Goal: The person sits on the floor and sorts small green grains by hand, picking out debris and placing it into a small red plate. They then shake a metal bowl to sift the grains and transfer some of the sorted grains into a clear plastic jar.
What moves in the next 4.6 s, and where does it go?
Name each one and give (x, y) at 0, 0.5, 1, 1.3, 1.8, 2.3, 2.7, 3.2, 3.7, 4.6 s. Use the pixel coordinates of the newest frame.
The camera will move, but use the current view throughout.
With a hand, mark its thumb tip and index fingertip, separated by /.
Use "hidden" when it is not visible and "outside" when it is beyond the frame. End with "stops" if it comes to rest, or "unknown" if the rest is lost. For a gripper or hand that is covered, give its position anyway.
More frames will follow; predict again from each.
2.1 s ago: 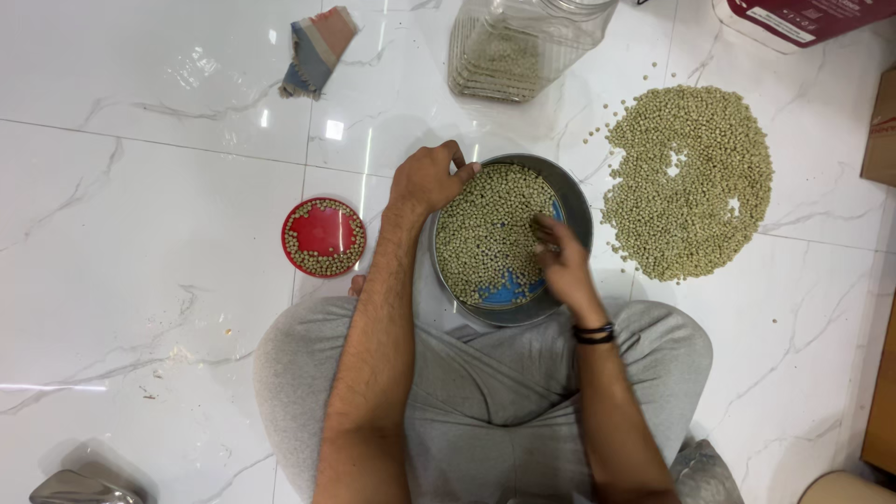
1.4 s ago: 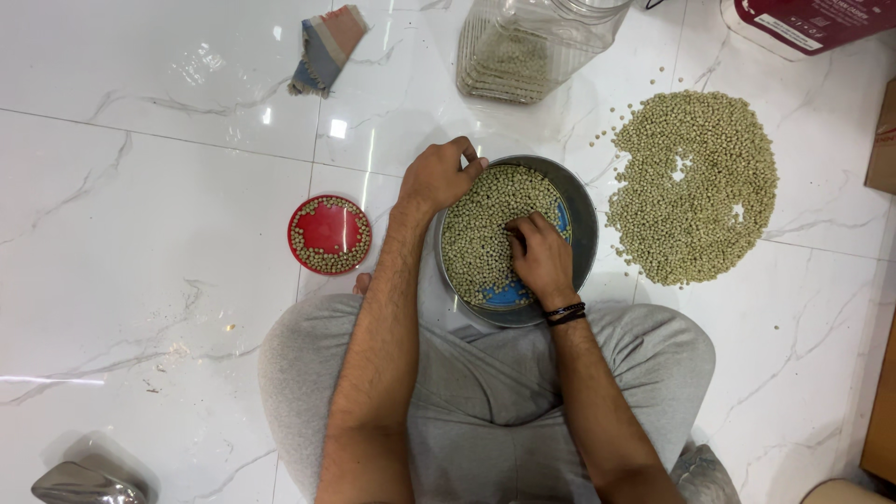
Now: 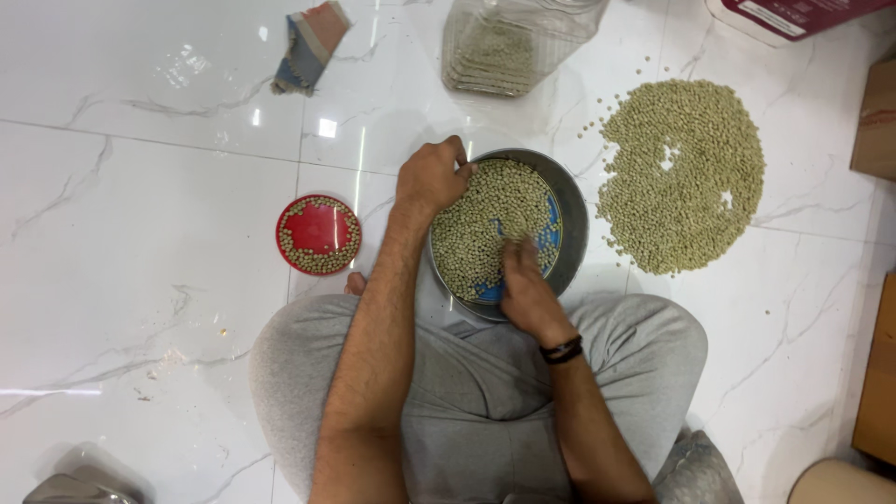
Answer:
left hand: (475, 169)/(458, 164) (470, 160)/(456, 159) (470, 160)/(455, 159) (473, 158)/(457, 156) (536, 169)/(523, 223) (469, 162)/(453, 157) (468, 164)/(450, 161) stops
right hand: (516, 285)/(508, 236) (547, 292)/(530, 271) (522, 260)/(520, 254) (518, 262)/(517, 255) (533, 219)/(534, 206) (509, 277)/(483, 270) (474, 266)/(464, 243) (537, 246)/(541, 208) (525, 297)/(489, 274) (513, 264)/(503, 241)

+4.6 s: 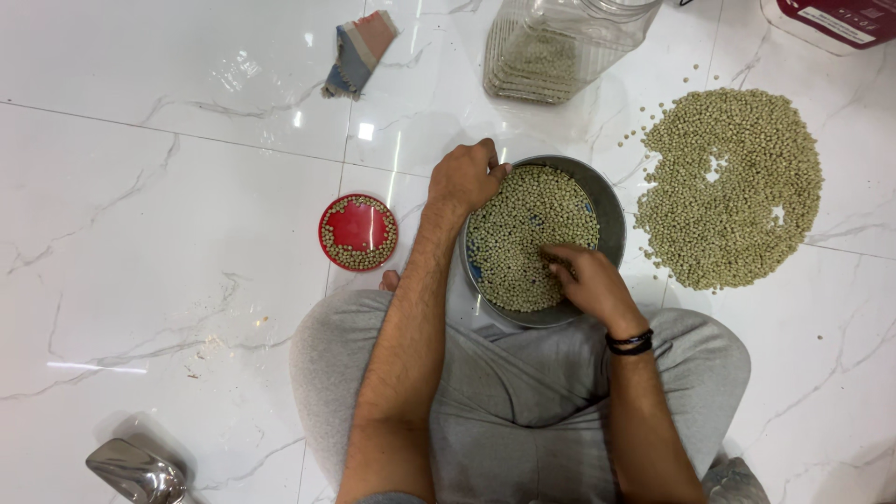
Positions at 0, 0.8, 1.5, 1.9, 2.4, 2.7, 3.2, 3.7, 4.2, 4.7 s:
left hand: (508, 169)/(488, 166) (510, 167)/(490, 166) (507, 158)/(493, 161) (391, 76)/(418, 78) (450, 82)/(472, 98) (464, 97)/(475, 109) (485, 115)/(488, 119) (486, 120)/(487, 123) (498, 128)/(491, 132) (498, 134)/(490, 137)
right hand: (551, 270)/(542, 246) (539, 262)/(539, 226) (561, 269)/(564, 234) (508, 312)/(492, 292) (523, 287)/(510, 288) (554, 244)/(550, 219) (547, 312)/(514, 298) (510, 302)/(487, 261) (547, 290)/(542, 256) (574, 274)/(571, 243)

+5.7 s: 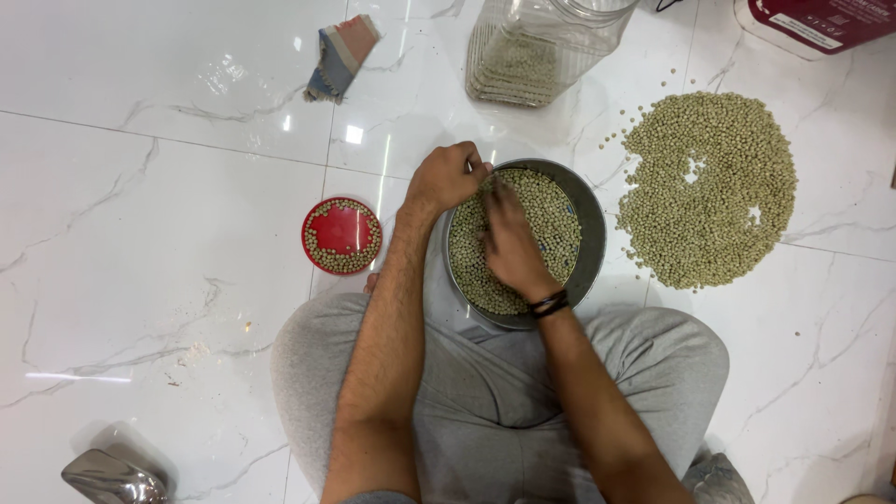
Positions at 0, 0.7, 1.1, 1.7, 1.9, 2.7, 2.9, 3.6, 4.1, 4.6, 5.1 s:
left hand: (488, 167)/(472, 171) (489, 171)/(471, 173) (489, 171)/(471, 173) (489, 169)/(472, 170) (488, 152)/(474, 163) (423, 155)/(407, 167) (392, 168)/(380, 182) (457, 167)/(444, 166) (467, 174)/(454, 168) (471, 175)/(457, 166) (479, 180)/(464, 177)
right hand: (484, 234)/(485, 192) (519, 249)/(526, 207) (486, 253)/(484, 224) (462, 240)/(457, 231) (476, 223)/(477, 217) (527, 222)/(528, 214) (557, 231)/(556, 223) (479, 282)/(456, 251) (505, 264)/(487, 225) (557, 261)/(565, 228) (469, 275)/(462, 231)

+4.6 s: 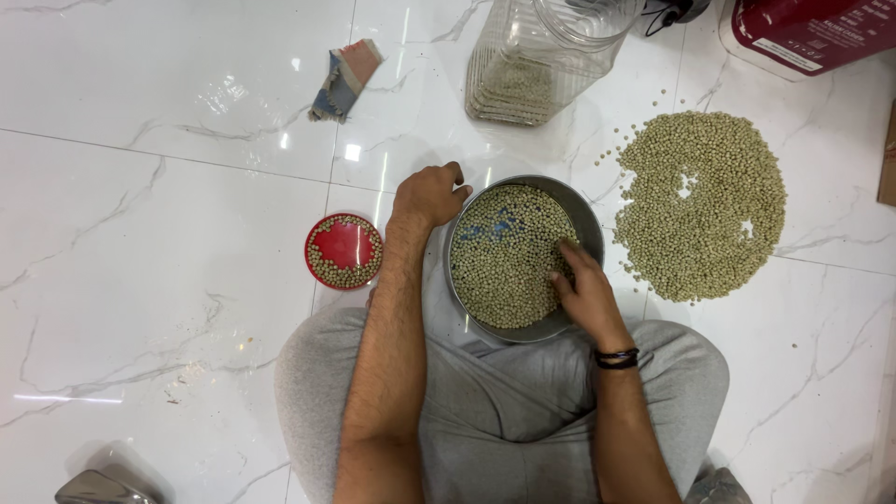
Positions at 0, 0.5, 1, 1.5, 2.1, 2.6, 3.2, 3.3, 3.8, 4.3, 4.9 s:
left hand: (469, 191)/(455, 182) (477, 195)/(463, 193) (477, 194)/(461, 194) (479, 194)/(461, 193) (478, 195)/(459, 196) (488, 191)/(466, 195) (496, 184)/(475, 193) (492, 177)/(478, 191) (493, 178)/(476, 185) (493, 175)/(471, 194) (492, 178)/(469, 195)
right hand: (554, 274)/(561, 241) (468, 288)/(461, 245) (524, 279)/(529, 241) (570, 276)/(550, 260) (538, 267)/(536, 234) (577, 218)/(580, 209) (559, 225)/(564, 200) (530, 234)/(544, 195) (553, 255)/(526, 244) (521, 297)/(482, 286) (508, 284)/(481, 273)

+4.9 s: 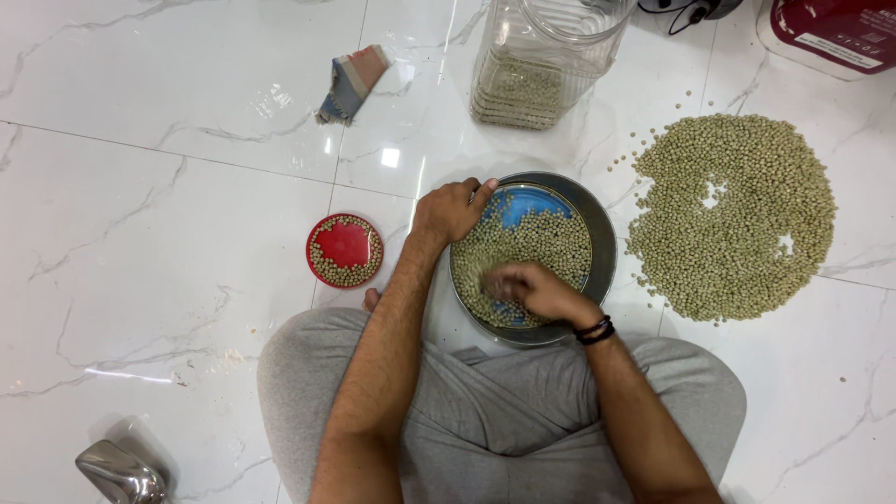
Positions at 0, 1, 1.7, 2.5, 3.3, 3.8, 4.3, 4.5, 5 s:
left hand: (494, 183)/(475, 200) (492, 183)/(476, 199) (494, 185)/(473, 192) (463, 226)/(451, 216) (482, 184)/(462, 189) stops
right hand: (512, 290)/(485, 278) (573, 238)/(579, 198) (603, 247)/(593, 235) (601, 224)/(610, 204) (519, 308)/(480, 282) (495, 268)/(495, 226) (607, 243)/(599, 231) (629, 224)/(623, 214) (544, 293)/(533, 296)

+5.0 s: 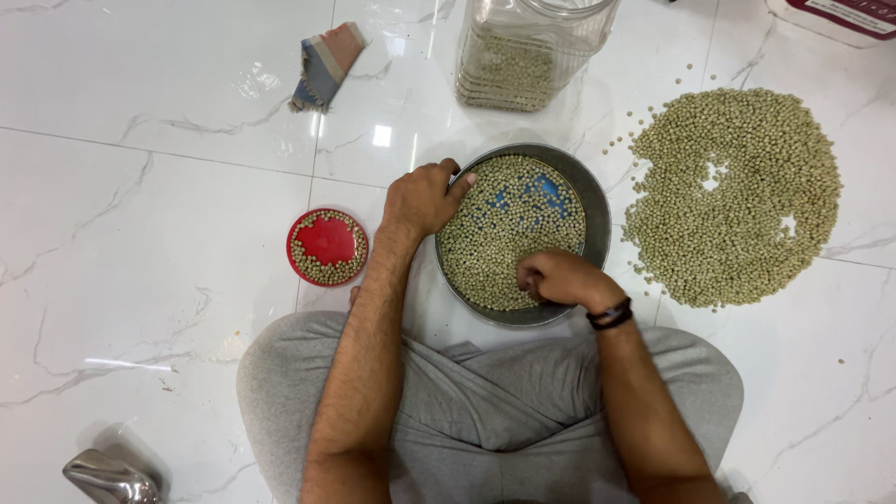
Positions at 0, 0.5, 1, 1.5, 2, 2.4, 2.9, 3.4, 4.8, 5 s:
round metal sieve bowl: (522, 235) (522, 235) (519, 236) (521, 235) (525, 234) (525, 235) (526, 227) (565, 245) (594, 262) (546, 251)
left hand: (472, 176)/(452, 175) (472, 177)/(451, 177) (471, 178)/(449, 177) (468, 175)/(449, 176) (469, 172)/(448, 171) (468, 173)/(446, 172) (446, 201)/(442, 186) (479, 219)/(463, 202) (465, 261)/(491, 227) (442, 233)/(454, 204)
right hand: (535, 282)/(523, 286) (530, 244)/(516, 240) (556, 210)/(564, 170) (483, 283)/(454, 262) (613, 195)/(602, 191) (654, 188)/(654, 180) (594, 230)/(604, 211) (659, 218)/(648, 192) (693, 263)/(673, 230) (649, 282)/(646, 236)

